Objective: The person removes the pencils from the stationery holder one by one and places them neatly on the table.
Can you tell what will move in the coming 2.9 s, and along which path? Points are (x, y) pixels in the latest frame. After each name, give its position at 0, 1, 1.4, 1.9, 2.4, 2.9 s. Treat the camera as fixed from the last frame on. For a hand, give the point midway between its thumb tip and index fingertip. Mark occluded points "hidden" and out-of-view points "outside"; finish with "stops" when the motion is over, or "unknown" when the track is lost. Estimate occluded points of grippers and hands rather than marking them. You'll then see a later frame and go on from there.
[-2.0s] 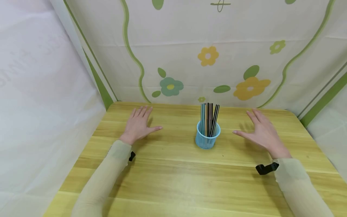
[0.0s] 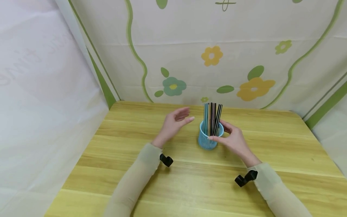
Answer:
teal pencil: hidden (206, 119) (207, 119) (206, 118) (203, 111) (195, 107)
left hand: (191, 113) (208, 119) (208, 119) (207, 116) (203, 108) (194, 101)

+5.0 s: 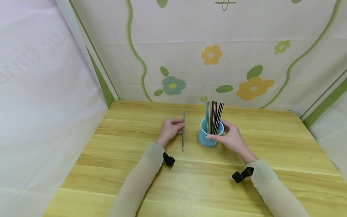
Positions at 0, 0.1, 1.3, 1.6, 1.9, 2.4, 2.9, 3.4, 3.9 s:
left hand: (184, 123) (184, 124) (184, 126) (184, 127) (184, 128) (184, 126) (189, 116) (199, 114) (205, 114)

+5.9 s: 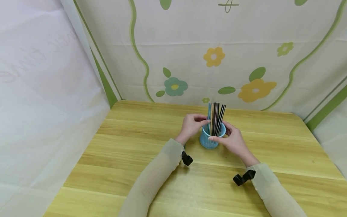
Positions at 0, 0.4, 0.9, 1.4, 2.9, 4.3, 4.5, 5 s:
teal pencil: (209, 120) (209, 120) (209, 120) (208, 117) (195, 105) (180, 117) (180, 121) (179, 128)
left hand: (210, 120) (210, 120) (210, 117) (210, 114) (195, 100) (181, 112) (180, 115) (179, 122)

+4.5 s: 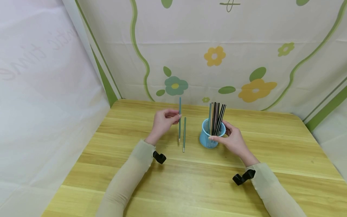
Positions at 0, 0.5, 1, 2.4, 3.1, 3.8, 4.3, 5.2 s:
teal pencil: (180, 120) (178, 127) (179, 128) (179, 134) (180, 132) stops
left hand: (180, 114) (179, 121) (180, 123) (181, 127) (180, 127) (180, 125) (185, 117) (204, 111)

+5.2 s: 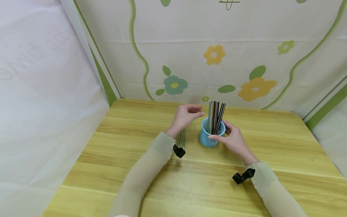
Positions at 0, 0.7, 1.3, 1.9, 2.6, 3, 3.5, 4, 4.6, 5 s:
teal pencil: (210, 119) (210, 119) (210, 119) (209, 119) (208, 119) (208, 118) (207, 114) (206, 111) (200, 106) (191, 102)
left hand: (204, 110) (211, 118) (211, 118) (211, 118) (209, 116) (210, 115) (207, 110) (206, 106) (199, 100) (191, 97)

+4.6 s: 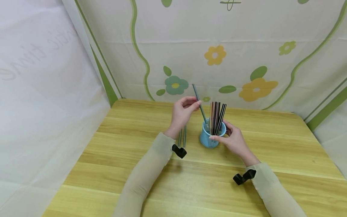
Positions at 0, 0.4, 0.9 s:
teal pencil: (201, 106) (192, 103) (185, 102)
left hand: (200, 101) (191, 98) (183, 97)

